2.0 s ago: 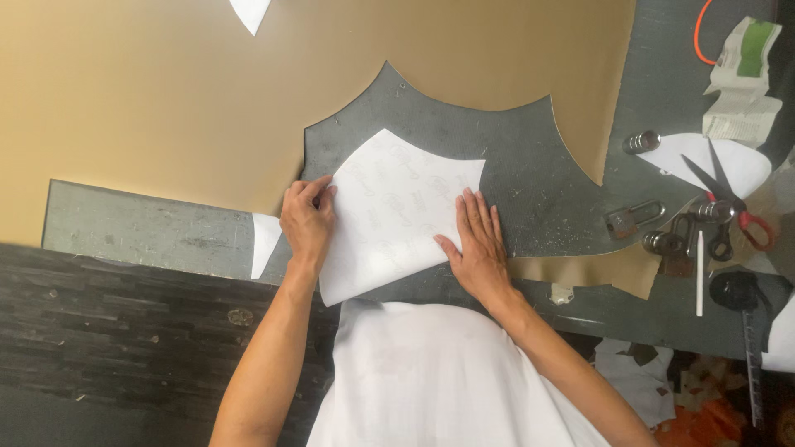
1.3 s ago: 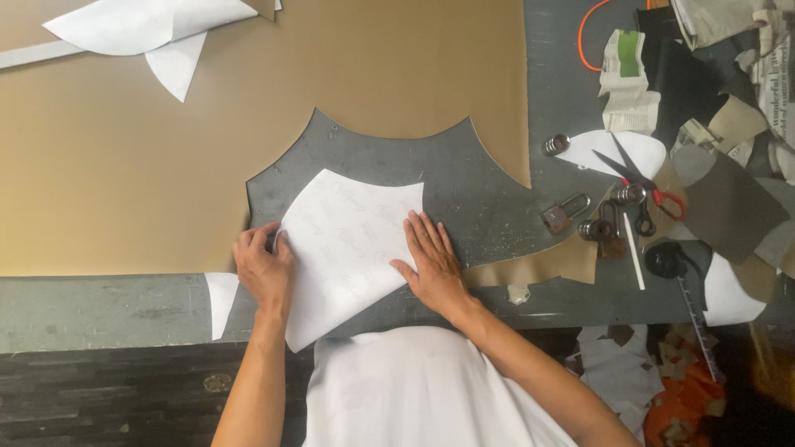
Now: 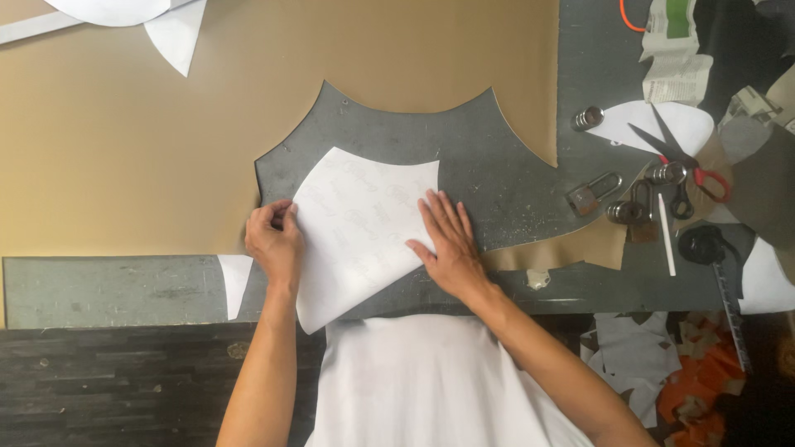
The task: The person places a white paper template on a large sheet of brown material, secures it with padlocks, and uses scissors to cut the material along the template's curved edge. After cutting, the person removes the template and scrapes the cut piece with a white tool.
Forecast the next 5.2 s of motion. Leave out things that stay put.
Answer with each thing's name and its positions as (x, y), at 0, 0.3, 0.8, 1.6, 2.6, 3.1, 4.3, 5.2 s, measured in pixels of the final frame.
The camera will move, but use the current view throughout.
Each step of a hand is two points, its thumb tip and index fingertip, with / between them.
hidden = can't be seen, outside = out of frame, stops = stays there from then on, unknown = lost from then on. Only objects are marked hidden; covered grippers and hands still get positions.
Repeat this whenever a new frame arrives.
white curved template with brown reverse: (358, 231) (368, 227) (368, 230) (366, 225) (380, 225) (377, 208) stops
silver long-shackle padlock: (591, 195) (591, 195) (574, 192) (347, 197) stops
red and black scissors: (681, 161) (681, 161) (681, 161) (681, 161) (717, 151) (717, 174) (615, 321) (476, 269)
left hand: (292, 207)/(288, 205) (289, 208)/(285, 206) (291, 206)/(289, 206) (291, 202)/(288, 200) (452, 186)/(457, 161) (458, 187)/(458, 153) (476, 274)/(492, 266) (453, 226)/(470, 212)
right hand: (409, 243)/(422, 200) (530, 200)/(557, 171) (566, 200)/(583, 166) (432, 220)/(432, 190) (700, 205)/(714, 172) (705, 215)/(736, 165) (546, 347)/(560, 322) (435, 303)/(448, 305)

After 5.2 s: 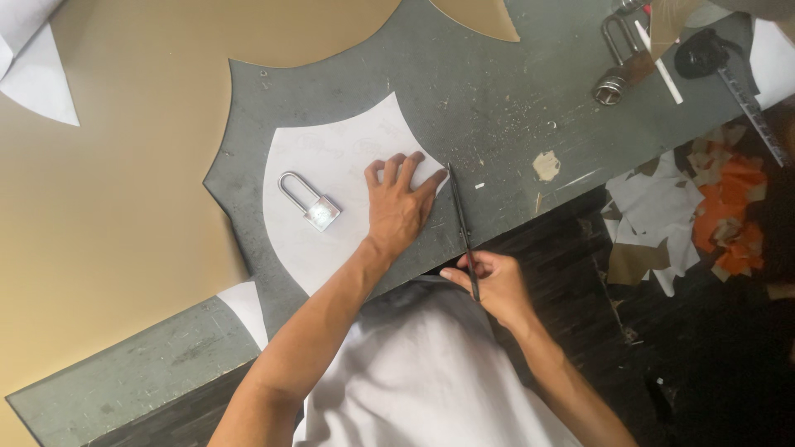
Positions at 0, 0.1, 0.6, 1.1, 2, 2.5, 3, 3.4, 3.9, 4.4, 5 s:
white curved template with brown reverse: (345, 199) (345, 199) (345, 199) (345, 199) (351, 211) (363, 207) (361, 211) (361, 194) (342, 193) (327, 210) (337, 215)
red and black scissors: (465, 236) (465, 237) (467, 246) (467, 243) (473, 234) (465, 233) (463, 238) (444, 249) (369, 308) (360, 317) (398, 303)
left hand: (432, 192)/(442, 171) (431, 192)/(441, 171) (429, 190)/(439, 171) (429, 191)/(439, 171) (333, 187)/(316, 160) (286, 158)/(262, 142) (281, 163)/(273, 156) (283, 148)/(275, 138) (295, 274)/(293, 260) (247, 172)/(236, 157) (265, 169)/(244, 138)
right hand: (444, 274)/(458, 269) (449, 277)/(460, 272) (456, 285)/(461, 277) (455, 283)/(464, 278) (467, 263)/(470, 258) (462, 263)/(466, 256) (459, 271)/(466, 265) (452, 290)/(461, 277) (426, 337)/(433, 313) (408, 342)/(419, 322) (424, 337)/(435, 318)

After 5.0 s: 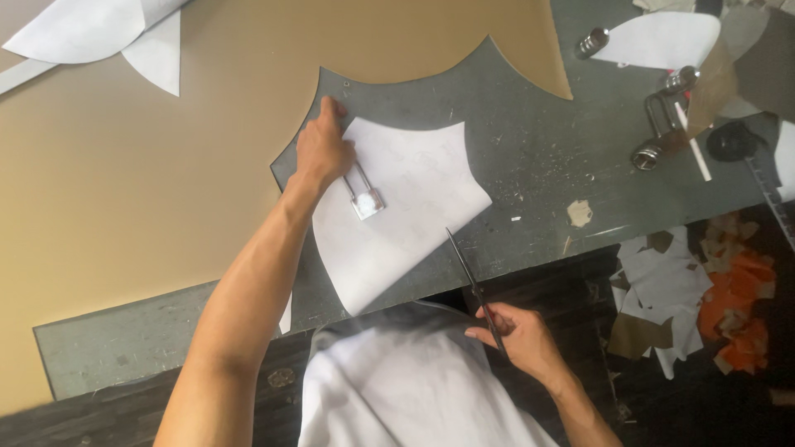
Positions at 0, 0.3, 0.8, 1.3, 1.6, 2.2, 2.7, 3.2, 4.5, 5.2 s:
white curved template with brown reverse: (395, 205) (390, 173) (388, 179) (397, 172) (396, 174) (393, 175) (394, 174) (396, 177) (394, 174) (389, 176)
red and black scissors: (478, 293) (463, 287) (399, 310) (392, 315) (394, 321) (409, 331) (402, 329) (405, 330) (399, 328) (455, 303)
left hand: (347, 147)/(337, 113) (342, 110)/(333, 75) (343, 262)/(340, 253) (345, 287)/(346, 253) (348, 290)/(352, 248) (350, 291)/(351, 251) (353, 288)/(355, 251) (357, 291)/(357, 255) (352, 288)/(353, 252) (350, 278)/(350, 249)
right hand: (470, 334)/(480, 319) (463, 331)/(473, 315) (421, 349)/(431, 331) (416, 352)/(428, 336) (419, 355)/(429, 338) (439, 370)/(441, 359) (428, 372)/(433, 358) (429, 370)/(436, 354) (423, 369)/(430, 353) (459, 334)/(464, 309)

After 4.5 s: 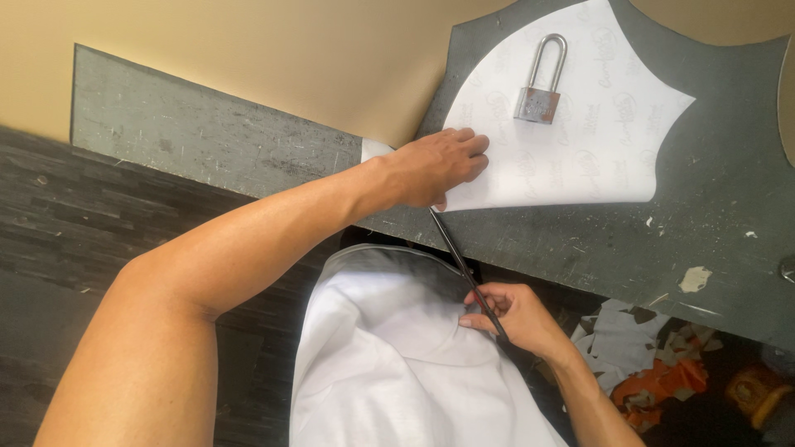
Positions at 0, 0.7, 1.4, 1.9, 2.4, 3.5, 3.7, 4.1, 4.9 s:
white curved template with brown reverse: (564, 118) (564, 117) (576, 118) (538, 141) (627, 177) outside outside outside outside
silver long-shackle padlock: (540, 84) (540, 84) (540, 84) (534, 92) outside stops
red and black scissors: (471, 279) (553, 298) (721, 236) (783, 229) stops
left hand: (439, 207)/(467, 172) (448, 198)/(472, 170) (459, 183)/(443, 144) (455, 198)/(446, 174) (537, 258)/(594, 247) outside outside outside outside
right hand: (462, 322)/(468, 309) (523, 318)/(531, 294) (688, 222)/(735, 201) (527, 144)/(550, 102) (639, 261)/(747, 182) outside (413, 13)/outside outside (543, 48)/(587, 11)

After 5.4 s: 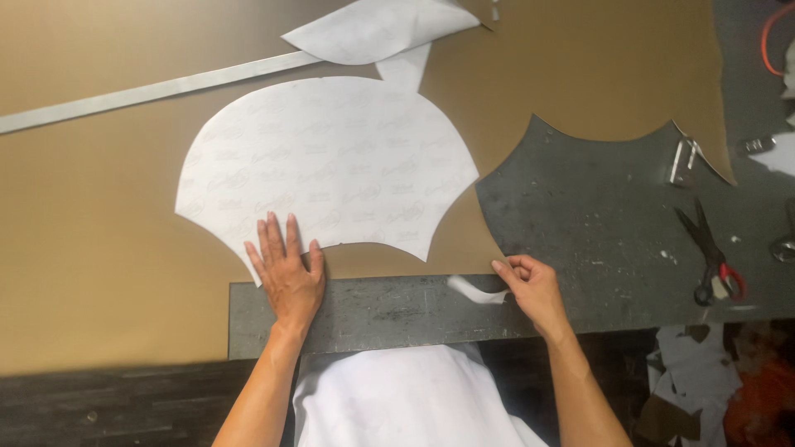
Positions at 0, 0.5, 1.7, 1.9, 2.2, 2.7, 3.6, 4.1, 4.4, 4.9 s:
white curved template with brown reverse: (327, 168) (337, 170) (339, 154) (340, 149) (336, 155) (339, 154) (364, 163) (364, 163) (326, 184) (317, 150)
long metal ruler: (155, 91) (155, 91) (155, 91) (155, 91) (155, 91) (155, 91) (237, 37) hidden hidden hidden
folded white and brown cut piece: (379, 30) (379, 30) (379, 30) (379, 30) (379, 30) (379, 30) outside hidden hidden hidden
white-backed tail of brown sheet: (478, 291) (550, 277) (533, 280) stops
left hand: (316, 244)/(291, 215) (325, 250)/(298, 221) (270, 228)/(253, 203) (232, 213)/(206, 186) (247, 220)/(214, 185) (247, 218)/(214, 182) (385, 54)/(337, 4) unknown
right hand: (496, 263)/(496, 261) (535, 274)/(551, 259) (469, 218)/(476, 193) (460, 220)/(467, 191) (423, 232)/(428, 200) (421, 236)/(426, 204) (438, 250)/(442, 218) (444, 246)/(449, 215) (476, 210)/(484, 185) (448, 200)/(470, 169)

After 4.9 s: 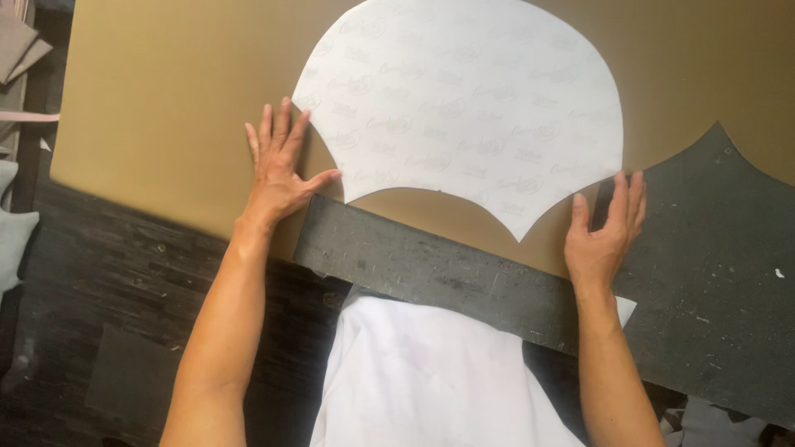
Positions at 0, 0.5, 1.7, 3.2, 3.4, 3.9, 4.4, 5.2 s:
white curved template with brown reverse: (460, 99) (479, 102) (482, 111) (482, 99) (485, 104) (492, 90) stops
silver long-shackle padlock: outside outside outside outside outside outside (760, 175) (554, 140)
left hand: (335, 176)/(304, 113) (362, 191)/(338, 127) (363, 188)/(332, 122) (366, 186)/(330, 118) (370, 189)/(336, 121) (413, 156)/(397, 117) (432, 178)/(430, 150) (437, 199)/(429, 175)
right hand: (575, 200)/(620, 174) (556, 199)/(651, 188) (537, 205)/(602, 176) (614, 130)/(635, 124) (638, 135)/(658, 124) outside (730, 191)/(755, 181) outside

